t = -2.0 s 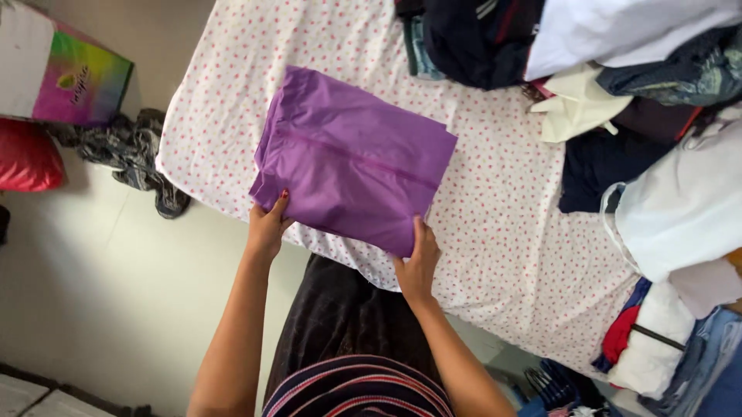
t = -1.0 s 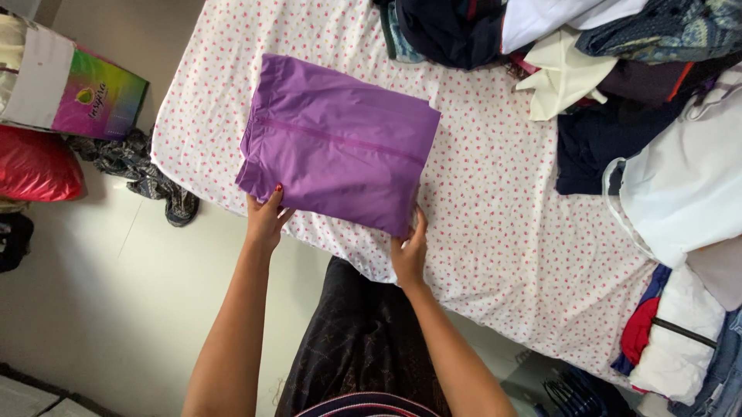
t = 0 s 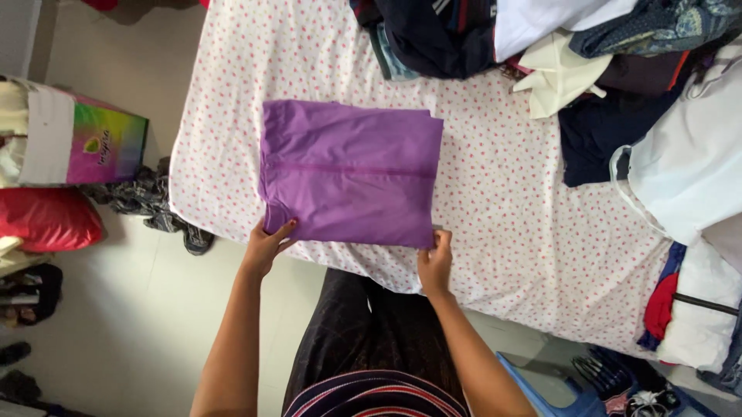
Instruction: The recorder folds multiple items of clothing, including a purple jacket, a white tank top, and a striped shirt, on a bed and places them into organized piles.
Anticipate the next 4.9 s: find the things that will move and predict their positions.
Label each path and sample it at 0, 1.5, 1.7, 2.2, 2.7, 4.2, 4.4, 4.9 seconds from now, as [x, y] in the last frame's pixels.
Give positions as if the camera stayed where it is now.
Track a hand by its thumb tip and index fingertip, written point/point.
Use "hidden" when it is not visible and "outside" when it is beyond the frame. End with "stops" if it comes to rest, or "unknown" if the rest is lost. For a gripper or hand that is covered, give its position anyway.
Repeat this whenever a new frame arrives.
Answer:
purple zip jacket: [351, 174] [333, 165] [331, 156] [332, 163] [335, 173] [350, 171] [385, 141] [351, 122]
left hand: [288, 221]/[286, 214] [294, 106]/[284, 102] [289, 97]/[288, 93] [291, 102]/[280, 99] [290, 119]/[276, 114] [348, 135]/[338, 128] [343, 101]/[341, 95] [281, 111]/[290, 111]
right hand: [423, 241]/[432, 233] [404, 127]/[407, 126] [409, 131]/[413, 127] [412, 118]/[416, 123] [417, 128]/[432, 131] [400, 209]/[418, 204] [432, 183]/[457, 151] [384, 219]/[391, 177]

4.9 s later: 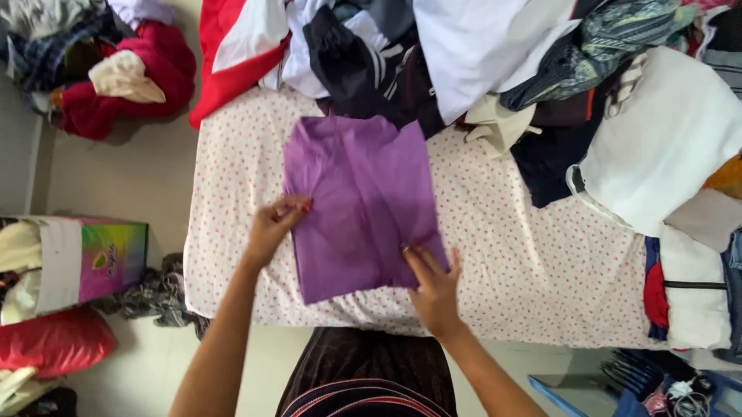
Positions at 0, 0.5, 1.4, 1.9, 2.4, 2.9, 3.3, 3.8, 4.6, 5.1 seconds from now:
purple zip jacket: [362, 208] [356, 222] [348, 212] [348, 210] [349, 204] [356, 224] [399, 258] [559, 379] outside [740, 383]
left hand: [301, 210]/[308, 207] [305, 223]/[294, 214] [293, 164]/[285, 164] [330, 228]/[327, 203] [323, 220]/[293, 201] [316, 231]/[304, 219] [363, 253]/[359, 242] [524, 341]/[509, 305] [650, 411]/[628, 375] [733, 343]/[698, 312]
right hand: [407, 287]/[407, 253] [409, 235]/[418, 227] [404, 163]/[407, 157] [390, 199]/[400, 176] [398, 208]/[420, 195] [398, 220]/[417, 221] [449, 252]/[447, 250] [620, 397]/[609, 383] outside outside

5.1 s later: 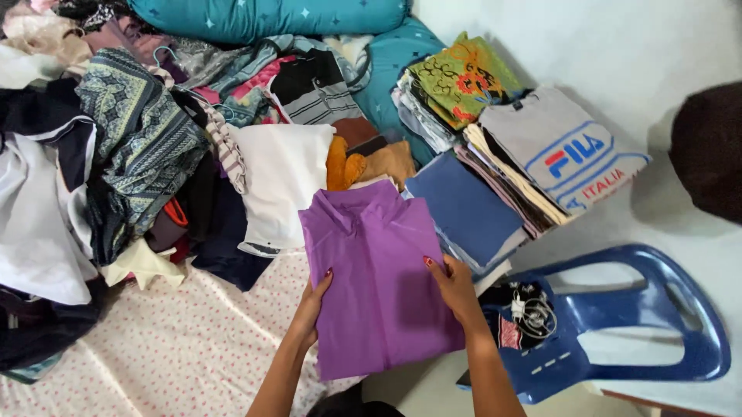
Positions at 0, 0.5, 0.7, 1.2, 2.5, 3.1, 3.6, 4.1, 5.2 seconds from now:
purple zip jacket: [378, 283] [366, 276] [363, 282] [368, 262] [365, 262] [392, 264] stops
white mesh laundry bag: [282, 183] [282, 183] [282, 183] [282, 183] [282, 183] [312, 165] [313, 154] [336, 178] [289, 119]
left hand: [330, 273]/[330, 264] [325, 280]/[322, 277] [325, 289]/[323, 285] [338, 280]/[338, 279] [318, 233]/[292, 229] [294, 222]/[287, 228] [265, 190]/[265, 199] [262, 206]/[268, 212] [307, 168]/[284, 157]
right hand: [430, 263]/[430, 270] [399, 245]/[403, 251] [391, 246]/[391, 249] [395, 232]/[396, 233] [358, 191]/[362, 186] [339, 167]/[346, 166] [333, 112]/[336, 120] [346, 113]/[345, 127] [338, 121]/[334, 108]

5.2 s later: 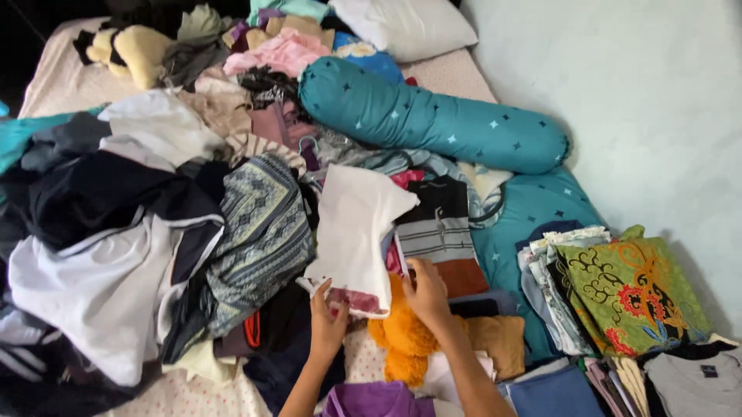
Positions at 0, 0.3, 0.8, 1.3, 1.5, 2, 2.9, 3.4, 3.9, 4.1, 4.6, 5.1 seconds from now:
white mesh laundry bag: [357, 237] [325, 267] stops
dark track garment with white stripes: [52, 382] [52, 382] [52, 382] [52, 382] [52, 382] [52, 382] outside outside stops
white tank top: outside outside outside outside outside outside outside [6, 376] outside outside outside outside
left hand: [344, 305]/[328, 282] [336, 353]/[325, 329] outside outside outside outside outside [9, 407]/outside outside outside outside outside
right hand: [405, 277]/[409, 261] [391, 346]/[397, 320] outside outside outside outside outside outside outside outside outside outside

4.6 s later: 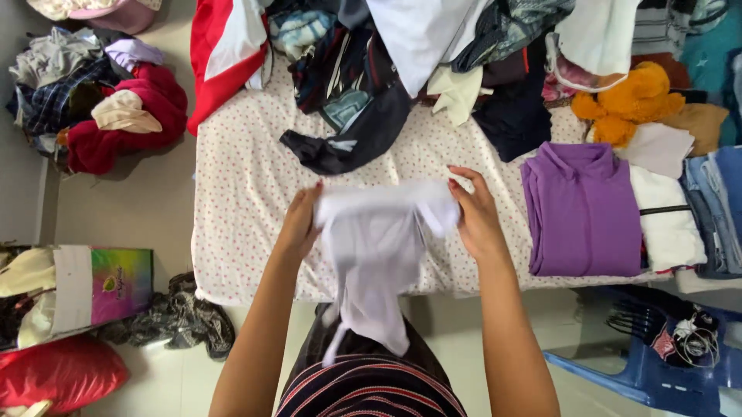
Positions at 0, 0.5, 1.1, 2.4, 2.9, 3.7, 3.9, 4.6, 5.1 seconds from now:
white tank top: [377, 249] [391, 212] [390, 221] [377, 195] [378, 196] [382, 211] [385, 216] [382, 217] [372, 236]
left hand: [320, 185]/[320, 191] [363, 209]/[340, 197] [326, 179]/[327, 187] [290, 231]/[282, 234] [292, 235]/[280, 228] [296, 216]/[277, 204] [314, 191]/[305, 182] [312, 203]/[307, 191] [292, 236]/[297, 223]
right hand: [450, 185]/[450, 171] [426, 212]/[437, 203] [449, 193]/[455, 197] [464, 224]/[475, 217] [466, 230]/[476, 222] [473, 236]/[485, 227] [458, 189]/[462, 173] [463, 188]/[464, 176] [454, 234]/[453, 223]

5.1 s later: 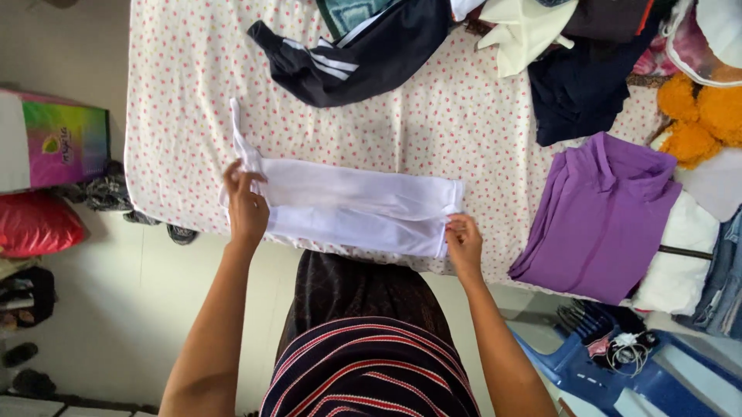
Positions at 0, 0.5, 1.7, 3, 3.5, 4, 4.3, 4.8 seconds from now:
white tank top: [354, 208] [353, 210] [369, 175] [334, 186] [323, 186] [306, 198] [355, 181] [360, 177]
left hand: [254, 197]/[262, 185] [263, 184]/[243, 172] [274, 134]/[253, 132] [277, 193]/[300, 180] [274, 199]/[266, 181] [270, 166]/[317, 186] [301, 171]/[323, 178] [357, 231]/[347, 238]
right hand: [448, 231]/[451, 219] [452, 222]/[465, 225] [458, 183]/[480, 181] [363, 193]/[368, 172] [375, 194]/[395, 187] [322, 253]/[312, 232] [372, 252]/[362, 231] [405, 202]/[424, 196]

